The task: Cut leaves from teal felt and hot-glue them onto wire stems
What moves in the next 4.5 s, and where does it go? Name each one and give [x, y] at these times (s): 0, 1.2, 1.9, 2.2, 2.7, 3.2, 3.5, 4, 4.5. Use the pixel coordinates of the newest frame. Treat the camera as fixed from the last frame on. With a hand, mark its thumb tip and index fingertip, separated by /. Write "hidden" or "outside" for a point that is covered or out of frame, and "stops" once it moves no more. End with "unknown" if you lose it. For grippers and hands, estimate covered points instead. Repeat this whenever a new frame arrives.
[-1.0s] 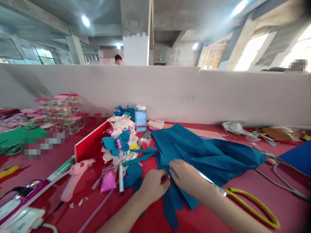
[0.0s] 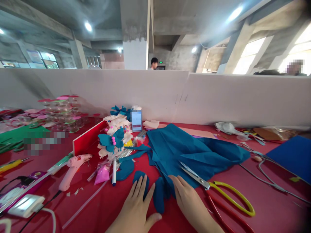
teal felt leaf: [140, 181] [137, 193] [136, 197] stops
teal felt leaf: [160, 194] [155, 195] [152, 180] [152, 175] stops
thin wire stem: hidden [150, 185] [146, 188] [144, 188] [141, 190] [140, 188] [140, 189] [140, 190] hidden
left hand: [159, 216]/[156, 185] [137, 220]/[138, 195] [135, 220]/[137, 202] [135, 220]/[137, 202] [134, 219]/[137, 200] [134, 219]/[137, 201] [134, 220]/[136, 201] [134, 220]/[137, 200] [140, 211]/[145, 190]
right hand: [177, 183]/[168, 176] [171, 204]/[157, 187] [157, 190]/[149, 179] [160, 198]/[150, 182] [154, 200]/[145, 193] [153, 199]/[144, 190] [153, 200]/[144, 191] [154, 200]/[144, 193] [157, 203]/[147, 195]

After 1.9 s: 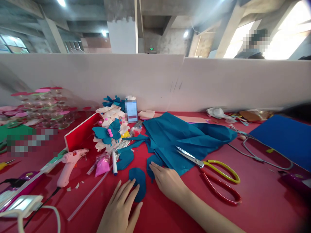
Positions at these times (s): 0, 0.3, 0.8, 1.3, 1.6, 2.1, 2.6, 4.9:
thin wire stem: [147, 173] [145, 174] [142, 176] [141, 174] [141, 175] [142, 176] hidden hidden
left hand: [139, 202]/[140, 187] [139, 202]/[139, 187] [139, 202]/[139, 185] [139, 202]/[139, 186] [138, 202]/[139, 186] [138, 202]/[139, 185] [143, 194]/[146, 176] [139, 193]/[145, 176]
right hand: [158, 174]/[149, 165] [161, 180]/[150, 168] [155, 183]/[147, 178] [154, 182]/[145, 176] [154, 183]/[145, 176] [155, 183]/[145, 178] [158, 185]/[148, 180] unknown

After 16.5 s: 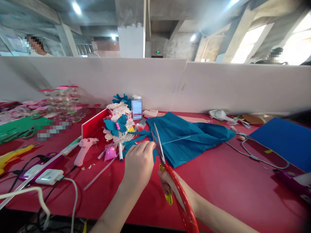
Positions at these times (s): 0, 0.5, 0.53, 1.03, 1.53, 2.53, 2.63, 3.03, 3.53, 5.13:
scissors with red and yellow handles: [169, 163] [167, 156] [168, 156] [174, 153] [180, 150] [193, 155] stops
thin wire stem: [164, 143] [167, 137] [167, 137] [166, 135] [158, 146] [144, 165] [144, 165] stops
left hand: [152, 146]/[155, 146] [158, 138]/[160, 139] [158, 139]/[160, 138] [158, 137]/[160, 137] [145, 146]/[147, 147] [135, 179]/[140, 168] [135, 180]/[140, 167] [135, 181]/[140, 167] [135, 180]/[140, 167] [58, 171]/[61, 171]

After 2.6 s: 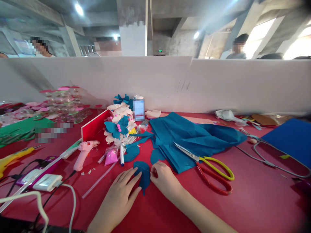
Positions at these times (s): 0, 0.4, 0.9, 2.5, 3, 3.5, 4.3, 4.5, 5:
pink hot glue gun: [86, 150] [86, 150] [86, 150] [86, 150] [85, 149] [105, 143] [130, 156] stops
left hand: [137, 187]/[142, 173] [137, 188]/[142, 173] [137, 187]/[142, 173] [55, 177]/[60, 176] [87, 153]/[86, 153] [107, 148]/[104, 144] [128, 162]/[123, 159] stops
right hand: [154, 172]/[151, 175] [154, 171]/[151, 174] [154, 171]/[151, 174] [160, 174]/[154, 171] [160, 174]/[151, 169] [156, 181]/[148, 174] stops

